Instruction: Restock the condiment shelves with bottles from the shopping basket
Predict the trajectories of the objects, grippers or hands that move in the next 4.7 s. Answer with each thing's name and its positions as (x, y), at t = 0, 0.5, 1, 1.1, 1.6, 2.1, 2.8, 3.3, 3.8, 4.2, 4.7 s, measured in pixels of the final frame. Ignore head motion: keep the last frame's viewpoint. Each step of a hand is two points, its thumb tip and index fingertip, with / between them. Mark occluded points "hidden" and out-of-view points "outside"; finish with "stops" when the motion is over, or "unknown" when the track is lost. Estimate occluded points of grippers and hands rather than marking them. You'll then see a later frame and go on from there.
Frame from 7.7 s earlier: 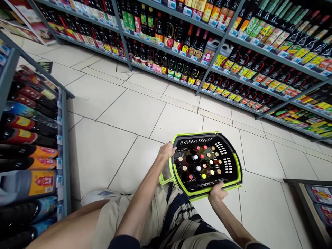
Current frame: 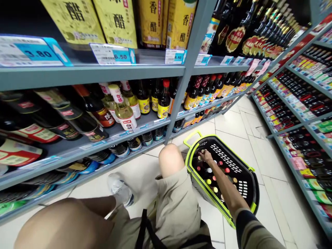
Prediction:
dark vinegar bottle with purple label: (200, 158) (208, 149) (237, 133) (224, 133) (115, 151) (133, 156) (132, 158) (135, 155) (83, 193) hidden hidden
right hand: (199, 152)/(202, 153) (212, 145)/(215, 148) (263, 112)/(260, 120) (258, 100)/(251, 110) (125, 119)/(120, 123) (131, 129)/(126, 139) (132, 130)/(127, 140) (133, 131)/(130, 139) (54, 163)/(71, 144) unknown

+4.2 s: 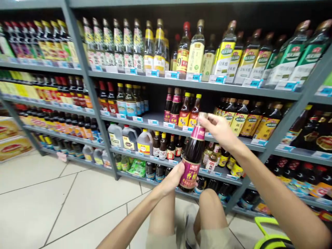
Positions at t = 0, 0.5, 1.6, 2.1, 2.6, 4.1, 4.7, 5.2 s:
dark vinegar bottle with purple label: (193, 154) (163, 101) (163, 105) stops
left hand: (182, 163)/(196, 168) (167, 116)/(161, 107) (165, 114)/(163, 108) (165, 113)/(165, 112) (166, 112)/(165, 112) (164, 121)/(164, 123) (162, 113)/(159, 112) (167, 115)/(162, 110)
right hand: (198, 117)/(197, 124) (151, 73)/(159, 76) (159, 94)/(163, 86) (176, 90)/(176, 89) (179, 102)/(178, 101) (174, 123)/(174, 125) (173, 110)/(176, 107) (171, 102)/(172, 107)

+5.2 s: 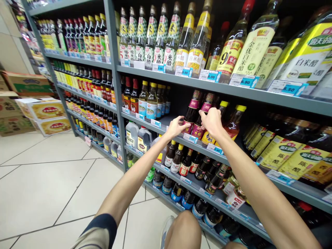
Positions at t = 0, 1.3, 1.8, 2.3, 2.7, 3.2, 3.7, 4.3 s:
dark vinegar bottle with purple label: (191, 113) hidden hidden hidden (188, 124) stops
dark vinegar bottle with black and gold label: hidden outside outside outside outside (261, 240) (252, 244) (254, 247)

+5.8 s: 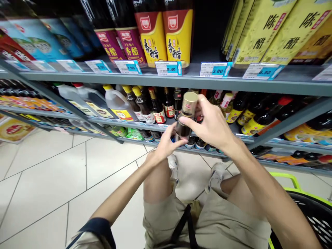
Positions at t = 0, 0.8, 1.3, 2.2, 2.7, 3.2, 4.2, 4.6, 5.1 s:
dark vinegar bottle with black and gold label: (185, 121) (177, 111) stops
left hand: (190, 144)/(186, 130) (179, 121)/(176, 114) (180, 123)/(177, 115) (180, 129)/(181, 126) (179, 128)/(180, 126) (180, 127)/(180, 127) (177, 123)/(172, 119) (180, 123)/(175, 118) (179, 123)/(175, 119)
right hand: (186, 123)/(193, 107) (169, 109)/(171, 101) (170, 105)/(174, 91) (194, 131)/(193, 128) (193, 129)/(191, 129) (192, 129)/(191, 128) (193, 126)/(196, 121) (190, 126)/(194, 121) (189, 126)/(192, 121)

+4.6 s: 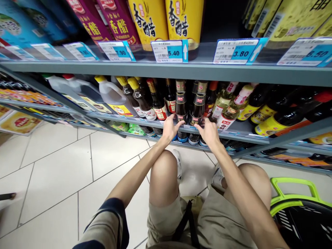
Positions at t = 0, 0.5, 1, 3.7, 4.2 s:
right hand: (196, 124)/(200, 119) (194, 125)/(198, 119) (192, 123)/(198, 117) outside unknown

